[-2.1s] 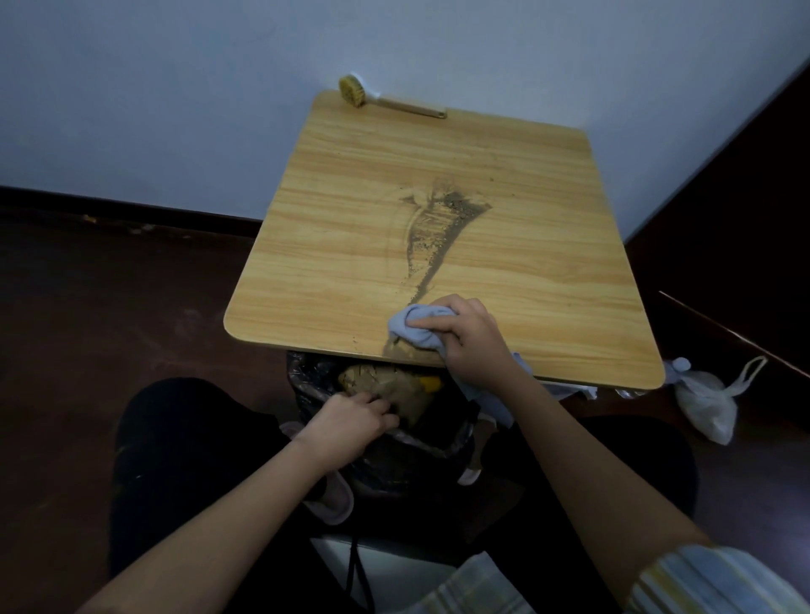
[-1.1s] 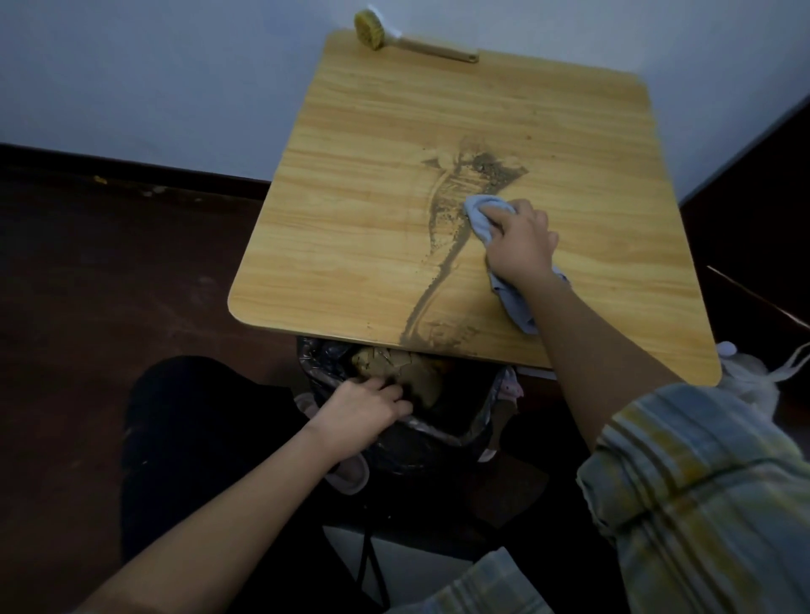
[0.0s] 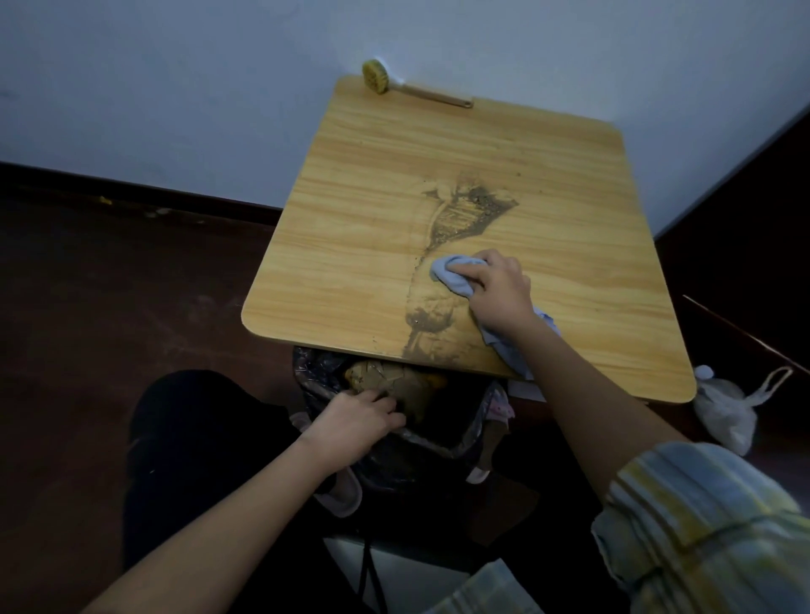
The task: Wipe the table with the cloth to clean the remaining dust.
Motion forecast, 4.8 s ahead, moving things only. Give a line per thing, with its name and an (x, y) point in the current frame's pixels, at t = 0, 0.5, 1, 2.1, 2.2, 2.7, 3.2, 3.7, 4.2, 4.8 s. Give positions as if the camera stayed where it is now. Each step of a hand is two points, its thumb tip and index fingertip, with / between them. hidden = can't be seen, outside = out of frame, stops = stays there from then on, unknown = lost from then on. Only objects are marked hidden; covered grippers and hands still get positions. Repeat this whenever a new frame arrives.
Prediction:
light blue cloth: (466, 285) (440, 319) (435, 308) (452, 320) (450, 320) (447, 317) (437, 325) (432, 329) (425, 348) (464, 312)
small trash bin with black liner: (395, 408) (396, 407) (396, 409) (398, 411) (398, 410) (394, 415) stops
left hand: (368, 442)/(392, 433) (381, 421)/(408, 413) (381, 420)/(406, 413) (384, 421)/(409, 414) (381, 423)/(408, 415) (376, 429)/(401, 424) (380, 430)/(407, 423) (386, 422)/(414, 412) stops
right hand: (477, 275)/(451, 263) (451, 308)/(423, 307) (444, 300)/(415, 300) (461, 310)/(434, 303) (462, 312)/(432, 308) (458, 305)/(432, 300) (451, 314)/(419, 314) (445, 320)/(413, 319) (440, 339)/(405, 341) (479, 300)/(452, 286)

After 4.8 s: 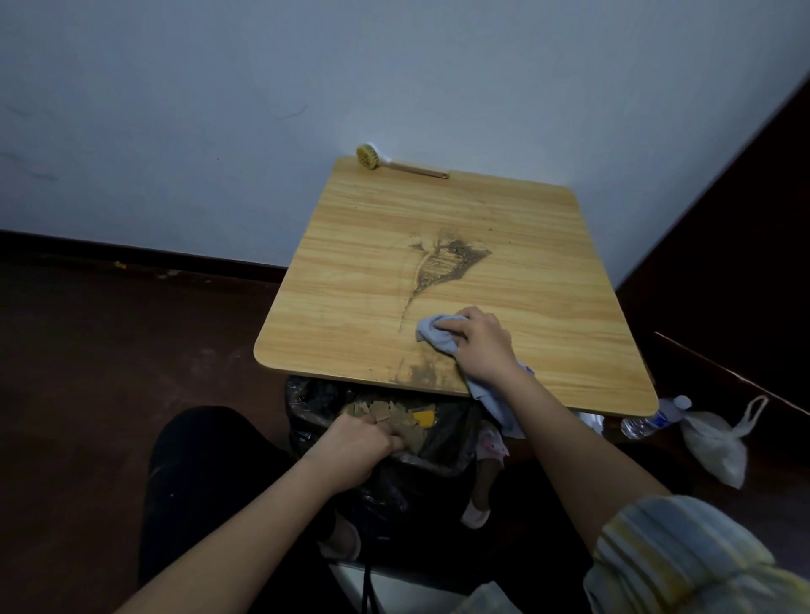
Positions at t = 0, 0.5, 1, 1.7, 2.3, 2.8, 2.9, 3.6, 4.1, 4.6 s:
light blue cloth: (448, 342) (422, 363) (411, 379) (449, 365) (421, 376) (422, 360) (439, 347) (394, 362) (397, 384) (451, 349)
right hand: (460, 331)/(436, 321) (430, 355)/(403, 349) (417, 369)/(389, 366) (449, 346)/(442, 326) (430, 372)/(406, 358) (436, 360)/(410, 344) (450, 351)/(430, 330) (401, 362)/(377, 348) (408, 379)/(380, 378) (464, 346)/(439, 330)

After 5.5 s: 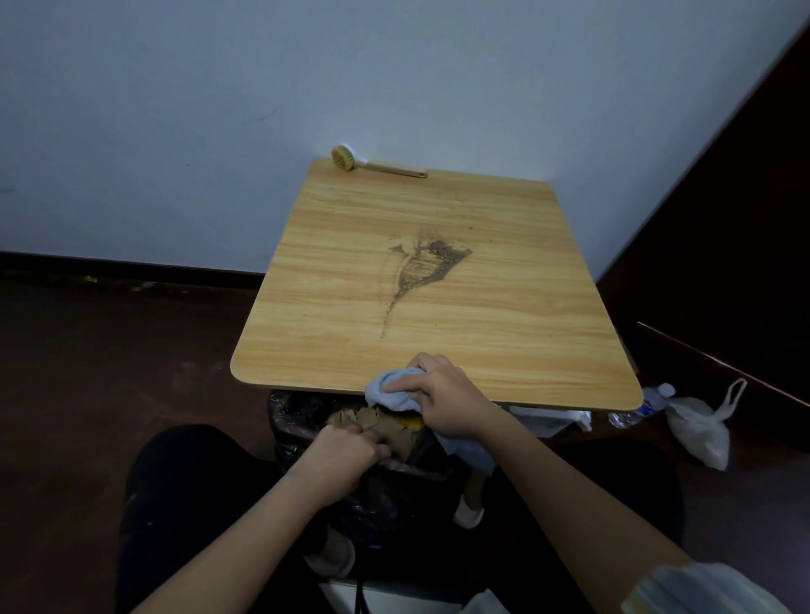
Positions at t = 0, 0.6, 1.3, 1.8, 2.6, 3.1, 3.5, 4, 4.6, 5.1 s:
light blue cloth: (402, 395) (483, 347) (482, 286) (450, 277) (445, 287) (421, 322) (411, 344) (408, 357) (405, 369) (404, 373)
small trash bin with black liner: (367, 449) (370, 447) (391, 456) (390, 455) (393, 450) (388, 445) (386, 443) (378, 445) stops
left hand: (371, 450)/(391, 443) (369, 454)/(393, 447) (348, 502)/(373, 484) (340, 513)/(364, 489) (354, 499)/(370, 485) (360, 485)/(372, 482) (370, 457)/(389, 455) (364, 461)/(388, 454) (368, 455)/(394, 447) (370, 451)/(393, 444)
right hand: (415, 386)/(382, 383) (494, 315)/(491, 300) (494, 259)/(495, 256) (454, 260)/(437, 256) (449, 278)/(432, 272) (429, 313)/(408, 313) (422, 337)/(398, 337) (416, 351)/(393, 353) (414, 364)/(388, 364) (412, 366)/(388, 367)

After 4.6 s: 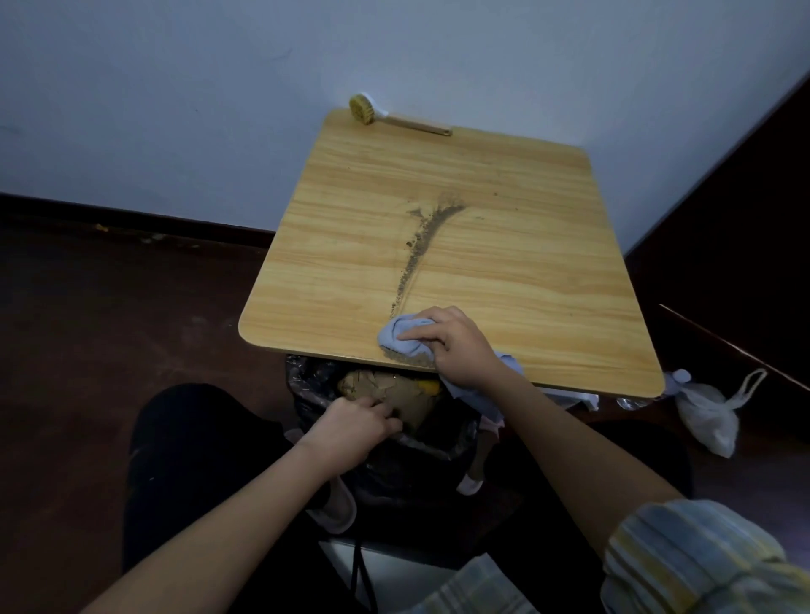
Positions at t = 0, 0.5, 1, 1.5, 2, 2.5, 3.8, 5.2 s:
light blue cloth: (418, 342) (416, 345) (414, 348) (413, 351) (412, 353) (411, 355) (408, 401) (404, 391)
left hand: (375, 425)/(401, 419) (378, 421)/(400, 416) (376, 417)/(400, 411) (377, 416)/(400, 410) (377, 416)/(400, 410) (378, 418)/(399, 412) (375, 439)/(393, 430) (373, 439)/(390, 431)
right hand: (427, 336)/(400, 335) (425, 338)/(400, 339) (424, 342)/(400, 340) (423, 342)/(399, 342) (423, 347)/(397, 345) (425, 349)/(397, 346) (424, 425)/(418, 421) (418, 411)/(401, 399)

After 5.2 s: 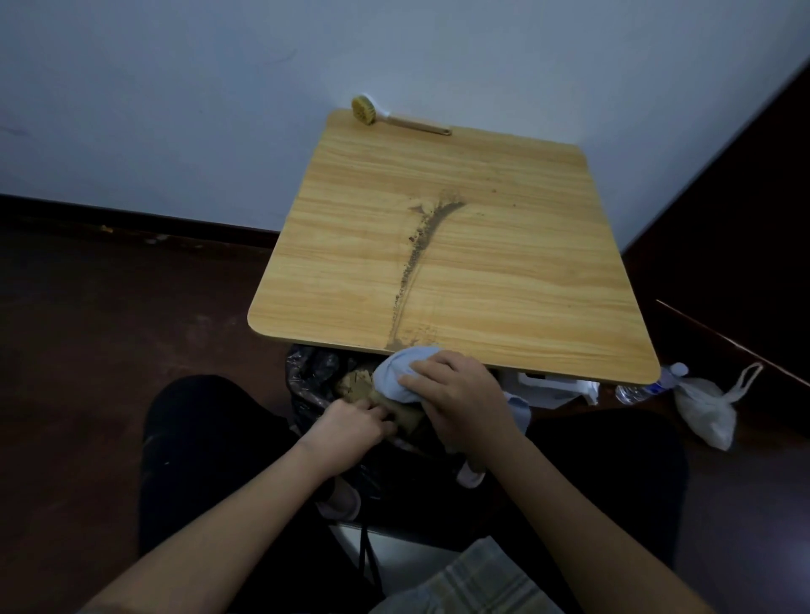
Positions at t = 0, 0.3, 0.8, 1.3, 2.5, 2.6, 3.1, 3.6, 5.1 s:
light blue cloth: (408, 380) (410, 396) (465, 363) (490, 307) (496, 270) (496, 277) stops
small trash bin with black liner: (380, 413) (380, 415) (376, 409) (385, 403) (385, 404) (386, 404) (389, 423) (394, 432) (409, 434)
left hand: (378, 426)/(394, 419) (375, 435)/(392, 427) (372, 422)/(393, 417) (372, 412)/(395, 409) (347, 466)/(373, 450) (346, 470)/(375, 453) (360, 482)/(391, 456) (387, 476)/(397, 423) (316, 398)/(302, 389)
right hand: (422, 396)/(405, 385) (422, 392)/(407, 390) (458, 325)/(435, 318) (502, 266)/(497, 251) (482, 300)/(479, 287) (483, 336)/(481, 333) (458, 424)/(483, 399) (469, 440)/(479, 416) (496, 415)/(504, 405)

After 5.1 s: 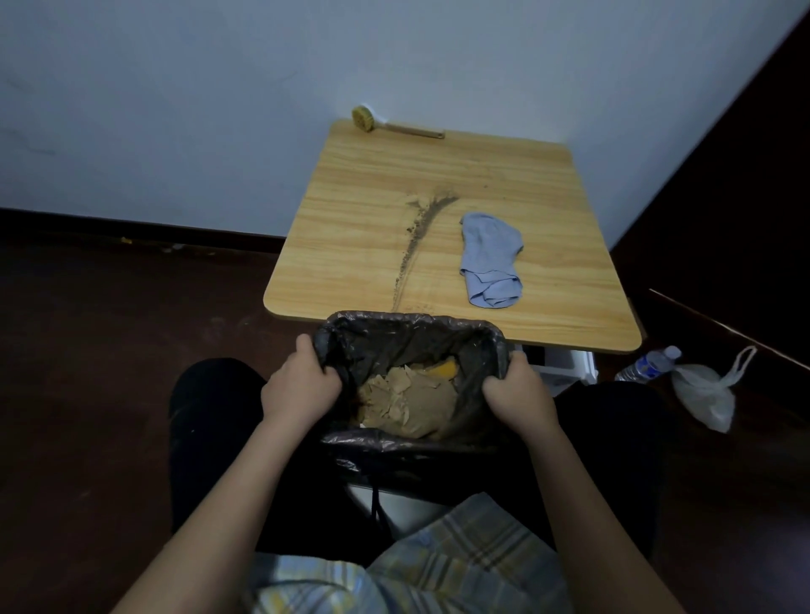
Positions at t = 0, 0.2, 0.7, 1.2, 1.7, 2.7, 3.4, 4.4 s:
light blue cloth: (490, 260) (490, 260) (490, 260) (490, 260) (490, 260) (490, 260) (490, 260) (482, 275)
small trash bin with black liner: (410, 395) (413, 375) (417, 250) (420, 102) (435, 50) (527, 78) (520, 97) (519, 96)
left hand: (326, 364)/(313, 356) (318, 332)/(305, 325) (292, 180)/(279, 178) (304, 64)/(295, 49) (334, 19)/(330, 13) (480, 50)/(464, 51) (479, 102)/(463, 81) (439, 186)/(443, 185)
right hand: (488, 377)/(496, 369) (497, 348)/(502, 346) (526, 209)/(526, 200) (528, 68)/(524, 51) (519, 27)/(546, 3) (570, 101)/(572, 104) (550, 113)/(557, 136) (480, 233)/(493, 226)

